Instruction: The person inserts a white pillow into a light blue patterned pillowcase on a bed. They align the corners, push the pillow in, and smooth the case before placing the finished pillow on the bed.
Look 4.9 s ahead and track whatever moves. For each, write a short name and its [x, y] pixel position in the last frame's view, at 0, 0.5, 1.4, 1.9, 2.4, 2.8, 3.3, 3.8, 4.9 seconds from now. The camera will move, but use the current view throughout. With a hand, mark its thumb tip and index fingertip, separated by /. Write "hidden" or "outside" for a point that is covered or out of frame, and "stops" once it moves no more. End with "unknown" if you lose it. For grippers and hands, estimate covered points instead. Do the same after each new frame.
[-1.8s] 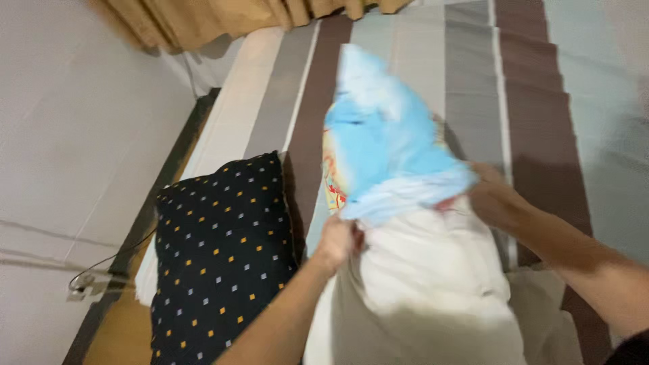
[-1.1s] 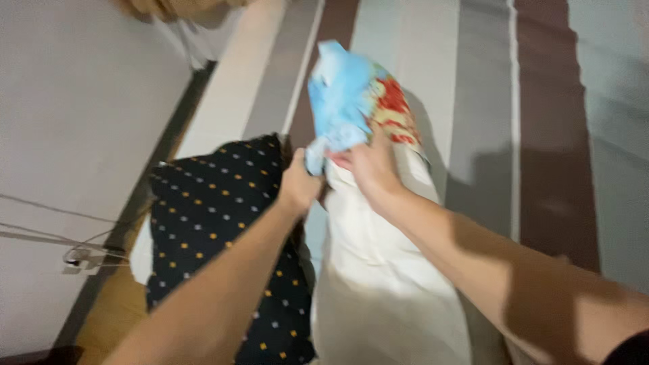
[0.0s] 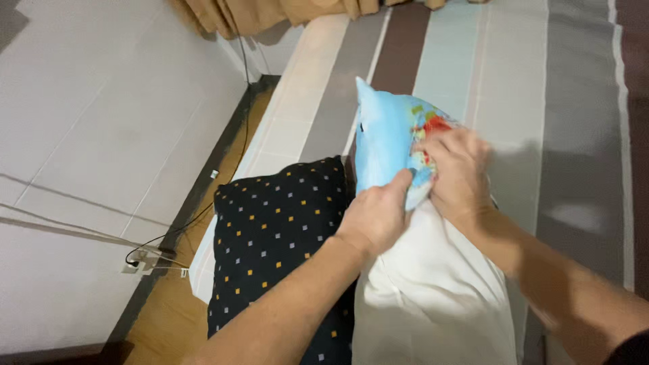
white pillow: [431, 274] [422, 284] [410, 288] [375, 306] [405, 286] [413, 297] [424, 313] [446, 349] [516, 343]
light blue patterned pillowcase: [398, 137] [400, 158] [382, 184] [392, 201] [402, 163] [403, 217] [422, 182] [441, 175] [556, 201]
left hand: [409, 205]/[406, 175] [390, 220]/[395, 199] [366, 246]/[368, 227] [321, 245]/[326, 223] [359, 223]/[358, 201] [382, 318]/[378, 293] [382, 264]/[389, 260] [419, 288]/[421, 261] [446, 261]/[445, 246]
right hand: [423, 167]/[424, 146] [415, 231]/[414, 214] [444, 244]/[438, 223] [423, 293]/[426, 291] [412, 233]/[419, 192] [414, 321]/[398, 294] [424, 273]/[427, 245] [459, 282]/[438, 232] [593, 296]/[580, 264]

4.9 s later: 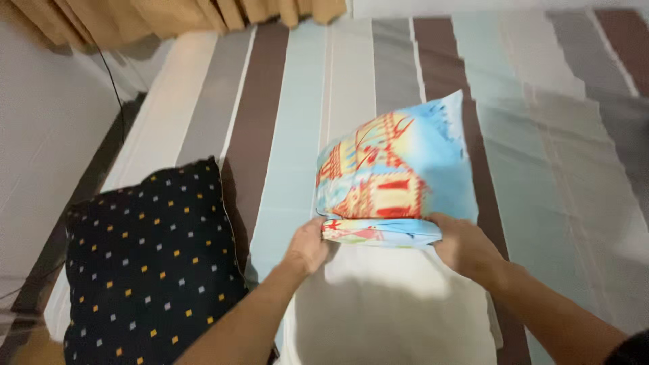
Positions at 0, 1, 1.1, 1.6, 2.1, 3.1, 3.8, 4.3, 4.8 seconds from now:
white pillow: [390, 294] [420, 303] [423, 296] [375, 248] [380, 265] [385, 281] [349, 290] [335, 306] hidden
light blue patterned pillowcase: [398, 174] [372, 177] [370, 175] [296, 101] [339, 151] [349, 174] [326, 186] [317, 202] [307, 198]
left hand: [331, 241]/[331, 230] [363, 227]/[364, 237] [377, 222]/[379, 237] [380, 120]/[380, 139] [304, 216]/[304, 206] [330, 244]/[331, 229] [258, 151]/[265, 154] [258, 128]/[262, 135] [250, 126]/[260, 136]
right hand: [431, 241]/[421, 219] [414, 242]/[415, 231] [413, 228]/[411, 216] [406, 139]/[396, 141] [412, 213]/[409, 203] [423, 189]/[414, 190] [330, 134]/[327, 142] [305, 115]/[307, 126] [297, 120]/[299, 130]

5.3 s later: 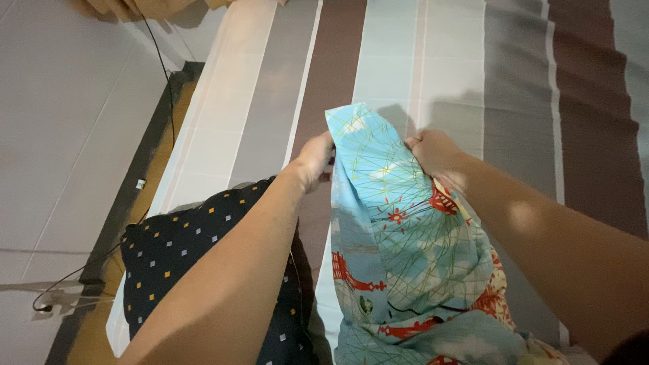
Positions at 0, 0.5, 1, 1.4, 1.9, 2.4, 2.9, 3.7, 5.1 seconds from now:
light blue patterned pillowcase: [411, 243] [408, 246] [407, 259] [404, 265] [411, 269] [413, 249] [415, 247] [397, 234] [432, 205]
left hand: [343, 124]/[350, 144] [341, 134]/[349, 133] [337, 154]/[340, 152] [349, 155]/[337, 163] [326, 175]/[326, 177] [340, 193]/[331, 191] [332, 200]/[335, 211] [343, 241]/[310, 216] [424, 217]/[437, 209]
right hand: [406, 139]/[405, 154] [396, 122]/[392, 146] [405, 170]/[405, 172] [404, 181]/[403, 180] [403, 153]/[409, 160] [423, 174]/[426, 176] [438, 193]/[448, 203] [449, 227]/[455, 233] [493, 280]/[482, 244]

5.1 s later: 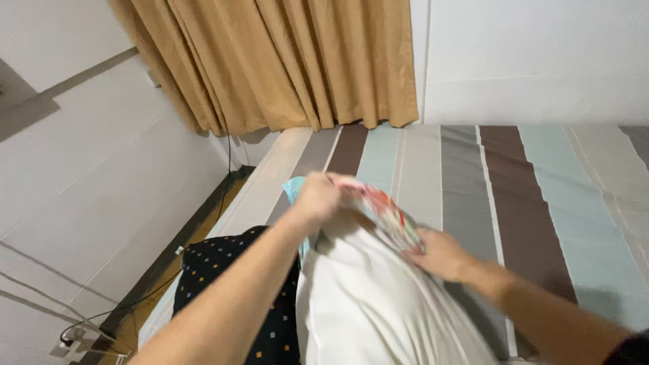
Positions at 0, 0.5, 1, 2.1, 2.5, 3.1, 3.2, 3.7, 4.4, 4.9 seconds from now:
white pillow: [375, 294] [360, 264] [387, 252] [368, 275] [470, 251] [452, 229] [446, 236] [437, 235] [454, 217] [453, 208]
light blue patterned pillowcase: [367, 201] [384, 197] [397, 211] [374, 199] [357, 162] [361, 299] [358, 296] [350, 274] stops
left hand: [356, 192]/[362, 191] [321, 207]/[325, 201] [336, 202]/[338, 204] [341, 170]/[343, 173] [351, 165]/[349, 166] [304, 194]/[318, 198] [308, 190]/[318, 196] [324, 204]/[336, 207] [333, 151]/[317, 133] [328, 150]/[308, 139]
right hand: [404, 254]/[406, 244] [445, 206]/[441, 216] [472, 240]/[480, 246] [368, 313]/[381, 225] [356, 234]/[370, 173] [363, 197]/[368, 155] [363, 196]/[370, 157] [359, 182]/[370, 148] [333, 183]/[341, 152] [322, 207]/[340, 183]

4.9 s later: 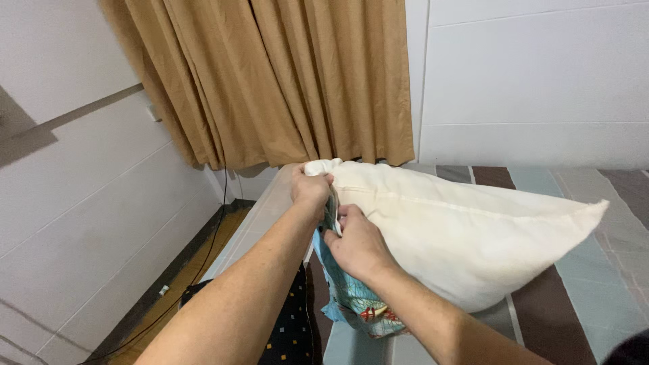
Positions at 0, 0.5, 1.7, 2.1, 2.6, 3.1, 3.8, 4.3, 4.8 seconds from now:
white pillow: [451, 235] [450, 227] [429, 208] [409, 191] [418, 198] [420, 233] [402, 237] [399, 234] [355, 191]
light blue patterned pillowcase: [355, 296] [360, 292] [364, 294] [388, 277] [411, 293] [411, 305] [421, 300] [431, 294] [442, 256]
left hand: [331, 178]/[311, 167] [332, 171]/[313, 165] [327, 206]/[334, 209] [311, 194]/[319, 200] [321, 200]/[300, 195] [476, 242]/[475, 168] [448, 230]/[442, 190] [453, 233]/[442, 186] [470, 204]/[469, 188]
right hand: [329, 232]/[344, 209] [333, 227]/[343, 220] [352, 262]/[364, 258] [440, 263]/[446, 266] [465, 270]/[475, 279] [466, 302]/[471, 301] [497, 267]/[503, 255] [504, 246]/[514, 235] [507, 175]/[529, 169]

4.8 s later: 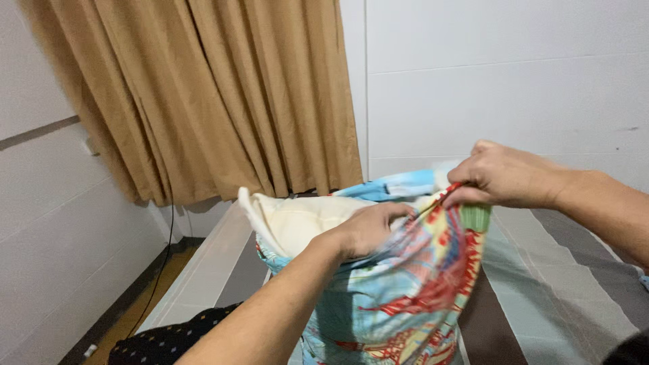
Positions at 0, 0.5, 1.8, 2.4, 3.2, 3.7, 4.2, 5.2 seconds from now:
white pillow: [309, 225] [267, 204] [337, 235] [360, 237] [344, 243] [288, 230] [306, 241] [330, 229]
light blue patterned pillowcase: [396, 284] [393, 272] [396, 297] [386, 296] [381, 298] [375, 290] [387, 301] [387, 294]
left hand: [416, 231]/[416, 216] [344, 237]/[334, 242] [340, 182]/[316, 158] [317, 193]/[314, 179] [285, 155]/[284, 143] [360, 212]/[359, 206] [446, 203]/[445, 217] [441, 264]/[430, 233]
right hand: [443, 203]/[461, 196] [428, 166]/[436, 160] [375, 258]/[372, 204] [478, 187]/[474, 182] [452, 187]/[453, 180] [452, 146]/[450, 148] [430, 147]/[426, 150] [463, 119]/[451, 118]

